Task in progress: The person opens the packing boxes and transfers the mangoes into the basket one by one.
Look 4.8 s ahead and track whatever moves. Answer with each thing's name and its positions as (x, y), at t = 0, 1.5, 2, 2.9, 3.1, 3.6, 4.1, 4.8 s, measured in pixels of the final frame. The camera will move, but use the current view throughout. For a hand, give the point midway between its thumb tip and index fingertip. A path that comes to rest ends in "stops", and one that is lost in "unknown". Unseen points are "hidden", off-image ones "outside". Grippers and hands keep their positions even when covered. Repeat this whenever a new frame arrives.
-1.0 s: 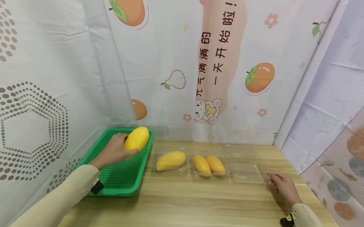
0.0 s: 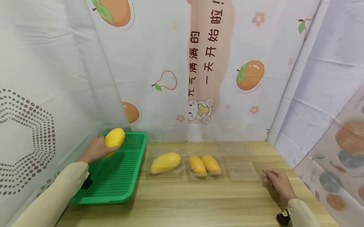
large yellow mango: (114, 140) (106, 158) (108, 159) (106, 161) stops
left hand: (110, 149) (104, 161) (106, 163) (106, 156) (110, 153) (130, 150) (151, 155) (168, 162)
right hand: (264, 172) (266, 174) (267, 173) (267, 173) (268, 174) (270, 173) (269, 168) (254, 168)

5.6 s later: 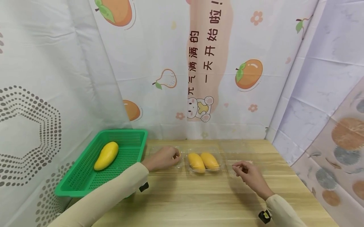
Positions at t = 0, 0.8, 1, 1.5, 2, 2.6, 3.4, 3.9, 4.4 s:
left hand: (178, 161) (183, 169) (184, 172) (185, 177) (186, 181) (188, 178) (190, 175) stops
right hand: (232, 169) (215, 173) (212, 175) (205, 177) (199, 179) (192, 177) (189, 173) stops

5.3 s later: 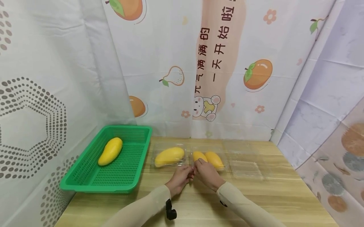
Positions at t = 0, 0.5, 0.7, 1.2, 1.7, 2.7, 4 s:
right hand: (194, 171) (194, 171) (194, 170) (193, 170) (194, 171) (209, 171) (223, 146)

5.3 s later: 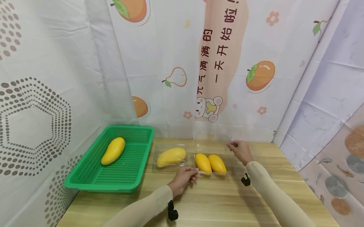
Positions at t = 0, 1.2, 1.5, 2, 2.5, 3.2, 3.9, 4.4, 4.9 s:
right hand: (227, 146) (226, 152) (226, 153) (224, 154) (225, 156) (228, 165) (229, 172) stops

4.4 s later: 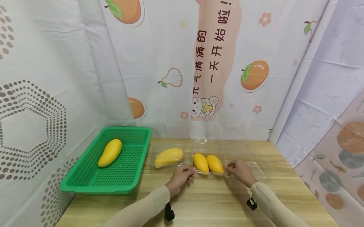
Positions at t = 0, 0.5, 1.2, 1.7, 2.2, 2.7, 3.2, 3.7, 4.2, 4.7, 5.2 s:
small orange-yellow mango: (214, 164) (214, 164) (214, 164) (214, 164) (217, 167) (217, 167) (217, 167) (217, 166) (218, 166) (221, 160) (222, 158)
left hand: (195, 173) (193, 173) (206, 163) (211, 163) (216, 166) (216, 167) (217, 166) (216, 166) (215, 165) (217, 163) (218, 161)

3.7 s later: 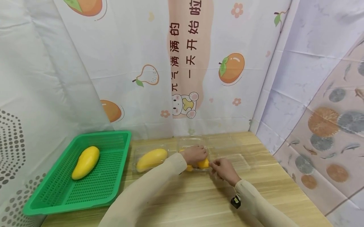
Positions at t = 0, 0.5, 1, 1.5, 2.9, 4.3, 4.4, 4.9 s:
small orange-yellow mango: (202, 163) (203, 162) (205, 156) (206, 154) (205, 155) (185, 148) (183, 148) (178, 147)
left hand: (201, 162) (200, 161) (202, 159) (203, 157) (202, 158) (183, 152) (182, 152) (177, 152)

